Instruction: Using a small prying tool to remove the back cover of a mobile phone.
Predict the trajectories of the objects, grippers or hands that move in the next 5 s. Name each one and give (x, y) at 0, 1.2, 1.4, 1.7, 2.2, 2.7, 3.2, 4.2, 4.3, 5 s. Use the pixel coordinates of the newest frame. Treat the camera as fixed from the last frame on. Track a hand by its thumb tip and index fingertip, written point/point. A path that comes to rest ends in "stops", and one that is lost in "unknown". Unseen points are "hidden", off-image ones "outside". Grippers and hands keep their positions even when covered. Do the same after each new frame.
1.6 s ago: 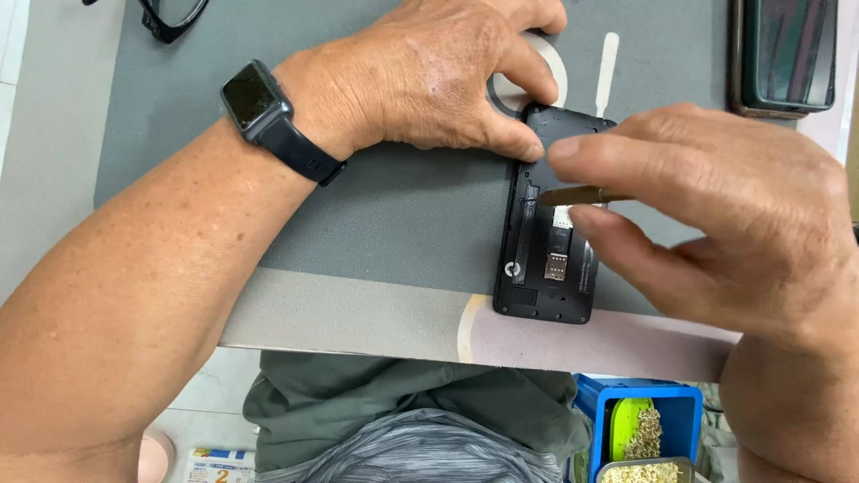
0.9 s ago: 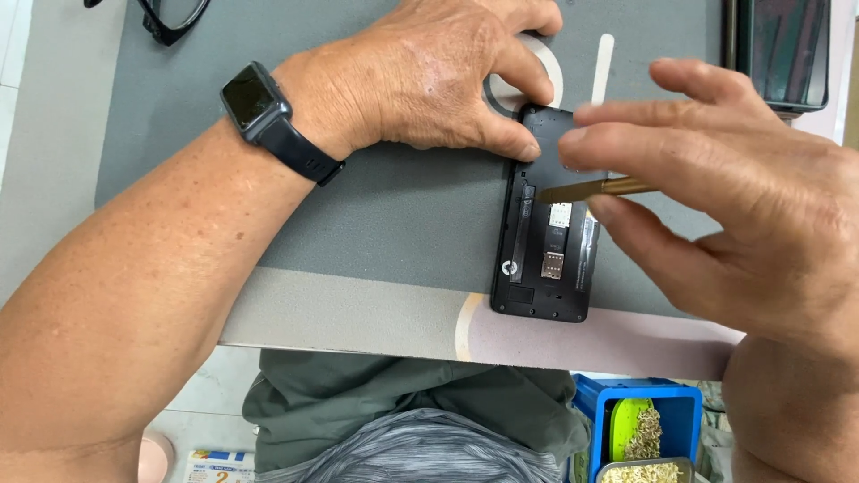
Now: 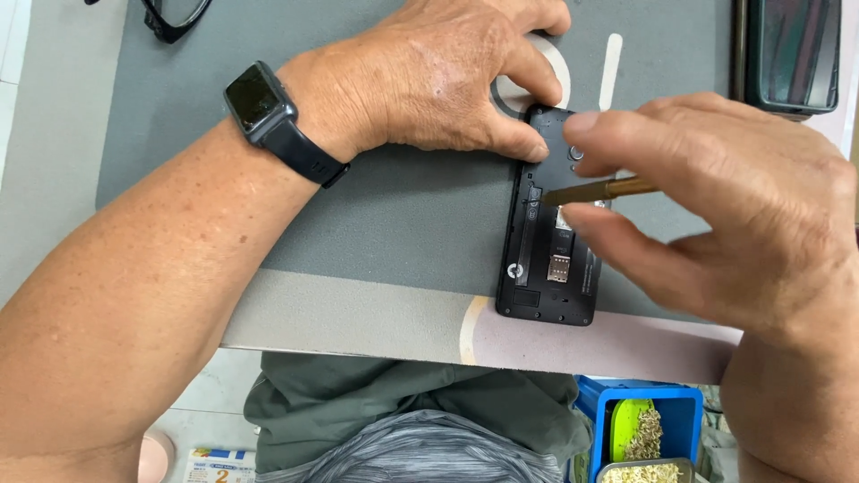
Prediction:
brass-coloured precision screwdriver: (601, 190) (566, 199) (605, 186) (553, 200) (598, 192) (603, 193) (605, 189) (608, 188) (606, 191) (601, 194)
right hand: (566, 198)/(574, 131) (573, 166)/(580, 199) (547, 169)/(576, 166) (570, 158)/(555, 170) (577, 168)/(572, 142) (592, 204)/(575, 160) (576, 206)/(579, 135) (575, 200)/(582, 138) (584, 203)/(578, 142) (556, 196)/(569, 149)

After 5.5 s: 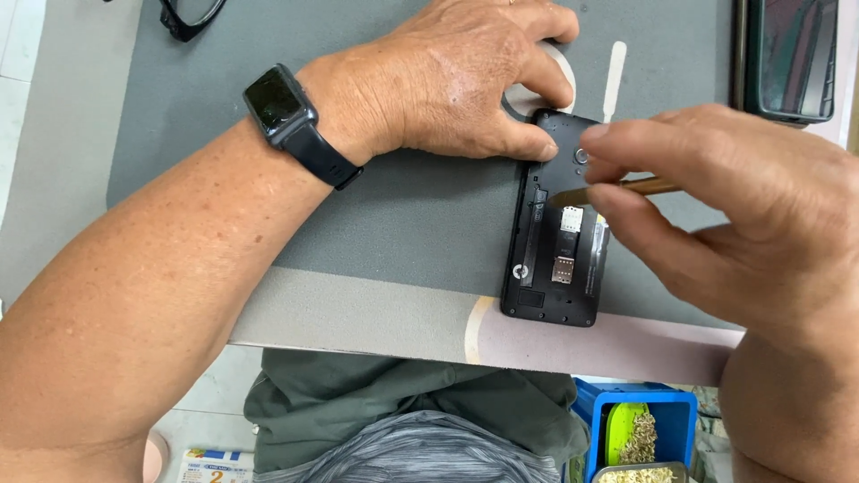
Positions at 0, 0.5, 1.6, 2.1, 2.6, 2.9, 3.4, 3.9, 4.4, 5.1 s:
brass-coloured precision screwdriver: (620, 189) (609, 197) (616, 194) (619, 191) (599, 203) (603, 202) (625, 186) (612, 197) stops
right hand: (593, 174)/(590, 149) (598, 207)/(582, 155) (584, 201)/(589, 154) (577, 194)/(594, 145) (597, 199)/(579, 166) (601, 205)/(584, 162) (579, 189)/(607, 126) (574, 209)/(588, 150) (596, 192)/(588, 157) (586, 192)/(587, 153)

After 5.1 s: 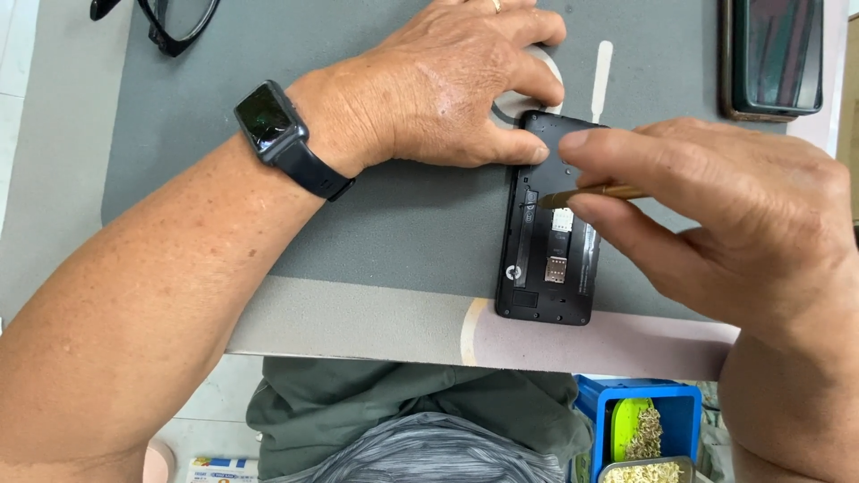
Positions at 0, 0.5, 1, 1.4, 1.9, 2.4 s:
right hand: (571, 193)/(570, 156) (570, 176)/(571, 148) (575, 190)/(572, 158) (559, 184)/(579, 152) (572, 174)/(576, 146) (570, 169)/(575, 142)

